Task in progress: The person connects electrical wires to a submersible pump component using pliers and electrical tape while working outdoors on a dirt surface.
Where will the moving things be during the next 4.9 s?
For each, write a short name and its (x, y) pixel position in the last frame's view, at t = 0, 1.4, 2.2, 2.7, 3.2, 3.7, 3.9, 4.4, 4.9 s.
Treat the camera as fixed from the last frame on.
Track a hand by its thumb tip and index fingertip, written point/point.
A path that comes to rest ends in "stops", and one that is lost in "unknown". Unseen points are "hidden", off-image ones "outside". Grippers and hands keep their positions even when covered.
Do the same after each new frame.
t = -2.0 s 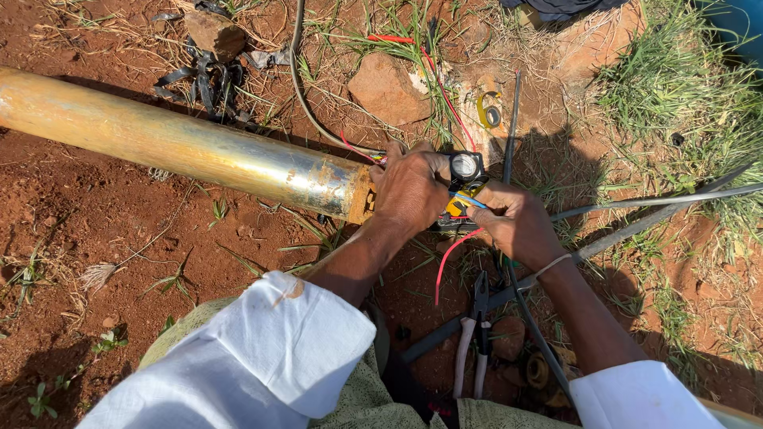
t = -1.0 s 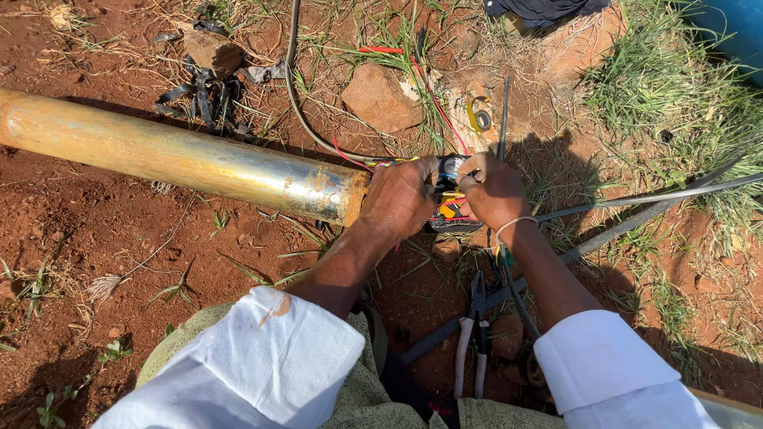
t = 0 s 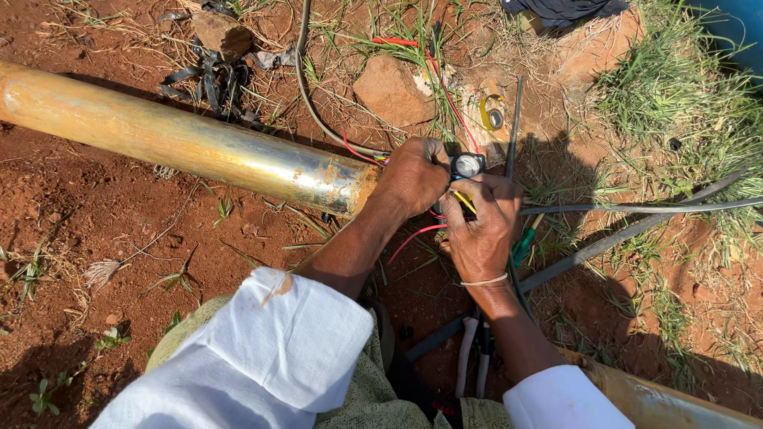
flat grey cable with red, yellow and blue wire ends: (554, 209) (568, 211) (567, 200) (567, 204) (569, 204) (561, 209) (558, 212) (555, 209) (553, 218)
left hand: (446, 175)/(444, 177) (451, 169)/(458, 171) (448, 182)/(453, 178) (443, 184)/(452, 178) (449, 182)/(449, 179) (445, 185)/(447, 176) (446, 188)/(449, 178) (436, 188)/(443, 186) (443, 190)/(446, 189)
right hand: (443, 200)/(456, 189) (461, 183)/(467, 179) (464, 181)/(468, 177) (462, 183)/(467, 182) (461, 206)/(479, 177) (449, 202)/(456, 180) (447, 199)/(453, 188) (446, 206)/(455, 184) (455, 183)/(446, 197)

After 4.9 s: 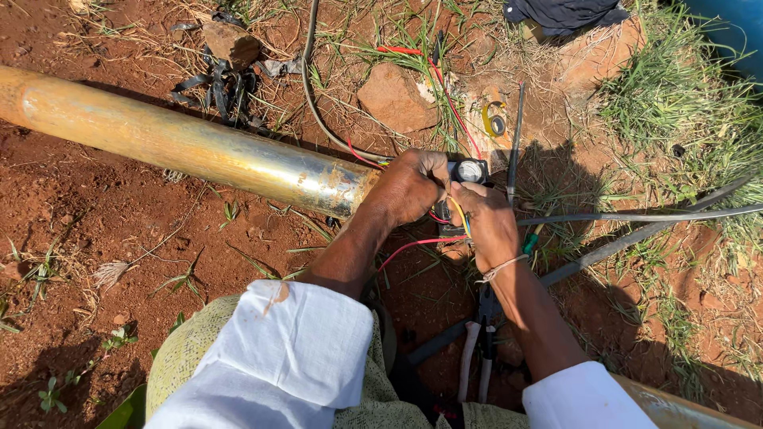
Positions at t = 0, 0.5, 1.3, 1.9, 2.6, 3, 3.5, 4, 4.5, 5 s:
left hand: (443, 192)/(446, 191) (438, 192)/(443, 190) (437, 188)/(441, 197) (441, 192)/(446, 193) (437, 189)/(440, 203) (437, 211)/(436, 209) (431, 201)/(432, 208) (432, 212)/(441, 194) (436, 199)/(442, 197) (441, 189)/(445, 185)
right hand: (455, 185)/(447, 199) (445, 208)/(460, 189) (446, 217)/(451, 186) (449, 191)/(441, 200) (451, 199)/(455, 203) (446, 193)/(453, 205) (448, 193)/(455, 202) (452, 190)/(454, 213) (449, 198)/(452, 199) (456, 182)/(452, 199)

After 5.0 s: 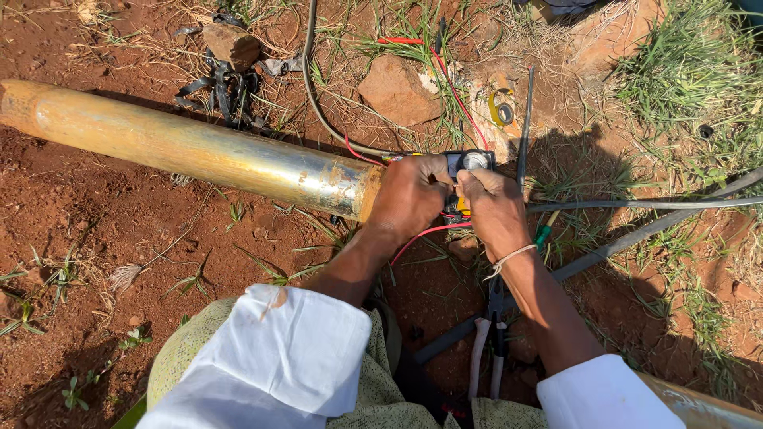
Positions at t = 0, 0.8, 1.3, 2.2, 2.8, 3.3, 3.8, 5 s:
left hand: (444, 183)/(449, 178) (434, 203)/(446, 197) (445, 198)/(452, 181) (436, 198)/(446, 186) (436, 204)/(439, 218) (427, 211)/(428, 206) (433, 190)/(422, 204) (437, 197)/(437, 192)
right hand: (462, 174)/(459, 192) (452, 193)/(454, 194) (458, 191)/(453, 198) (466, 182)/(464, 195) (460, 216)/(453, 207) (454, 196)/(457, 209) (456, 201)/(458, 201) (465, 199)/(479, 179)

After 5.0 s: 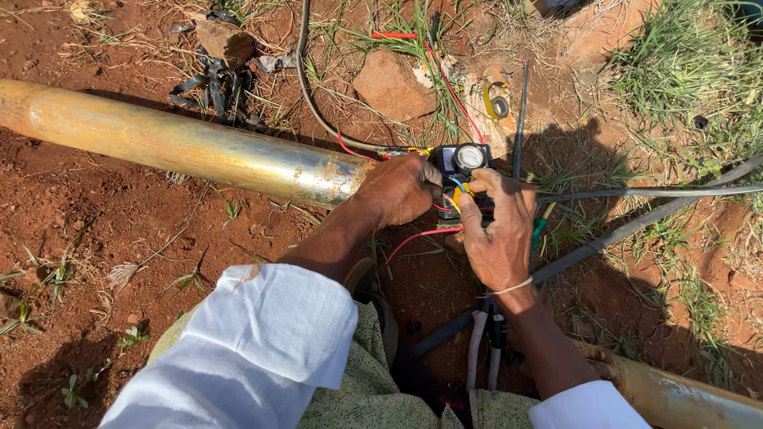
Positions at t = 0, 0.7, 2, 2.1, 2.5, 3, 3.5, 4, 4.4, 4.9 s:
pliers with pink handles: (488, 328) (488, 328) (482, 319) (482, 318) (521, 311) (509, 283) (445, 263) (449, 250) (504, 257) (451, 250)
flat grey cable with red, yellow and blue wire ends: (554, 197) (549, 198) (566, 188) (570, 190) (578, 196) (571, 201) (562, 194) (560, 187) (575, 187) (563, 183)
left hand: (435, 195)/(436, 190) (429, 196)/(438, 192) (424, 196)/(424, 187) (422, 204)/(430, 195) (434, 207)/(433, 203) (420, 211)/(435, 205) (442, 190)/(437, 198) (438, 188)/(433, 198) (419, 219)/(408, 210) (438, 183)/(440, 198)
right hand: (464, 197)/(477, 176) (442, 210)/(454, 184) (477, 268)/(509, 261) (467, 287)/(505, 297) (541, 244)/(525, 240) (497, 293)/(481, 262) (435, 310)/(444, 268) (428, 281)/(434, 253) (508, 257)/(490, 277) (436, 285)/(439, 247)

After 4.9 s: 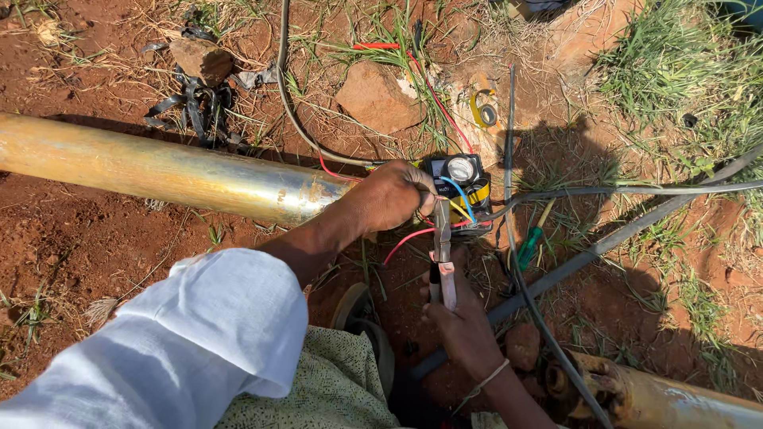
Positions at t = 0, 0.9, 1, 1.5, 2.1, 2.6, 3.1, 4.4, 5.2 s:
pliers with pink handles: (444, 265) (493, 283) (504, 265) (488, 243) (492, 265) (459, 285) (434, 269) (473, 268) (538, 245)
flat grey cable with red, yellow and blue wire ends: (554, 193) (557, 197) (550, 193) (540, 202) (540, 213) (544, 197) (545, 198) (545, 196) (592, 207)
left hand: (425, 199)/(429, 214) (413, 222)/(430, 222) (420, 217)/(426, 220) (411, 226)/(414, 231) (409, 219)/(425, 222) (421, 205)/(422, 210) (426, 199)/(421, 202) (407, 226)/(416, 210) (495, 303)/(482, 271)
right hand: (431, 304)/(431, 264) (504, 336)/(491, 291) (515, 316)/(515, 255) (515, 269)/(508, 214) (505, 286)/(484, 286) (450, 330)/(446, 293) (413, 298)/(424, 270) (486, 281)/(449, 282) (531, 271)/(504, 227)

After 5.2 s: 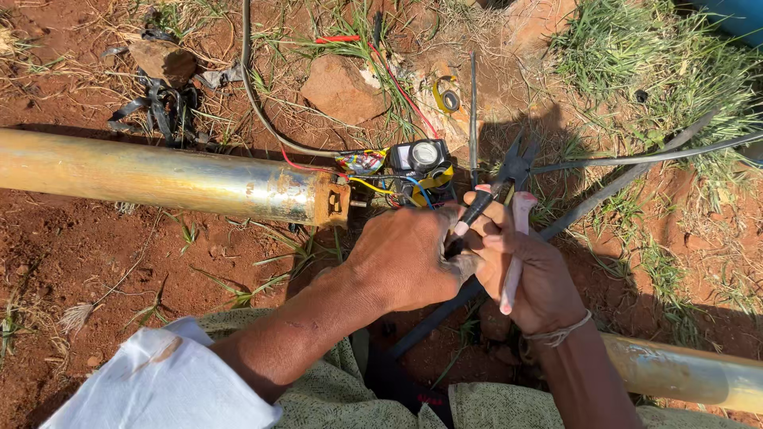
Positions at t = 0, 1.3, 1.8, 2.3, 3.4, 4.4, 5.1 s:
pliers with pink handles: (501, 209) (427, 264) (428, 264) (428, 257) (440, 262) (442, 259) (435, 263)
flat grey cable with red, yellow and blue wire ends: (548, 168) (513, 174) (505, 176) stops
left hand: (463, 266)/(450, 238) (372, 211)/(388, 188) (369, 202)/(375, 191) (377, 190)/(379, 191) (379, 191)/(389, 190) (386, 180)/(389, 183) (380, 190)/(390, 191)
right hand: (495, 233)/(471, 195) (428, 304)/(425, 269) (434, 293)/(415, 268) (425, 281)/(421, 279) (461, 275)/(428, 278) (447, 284)/(435, 283) (441, 295)/(431, 280)

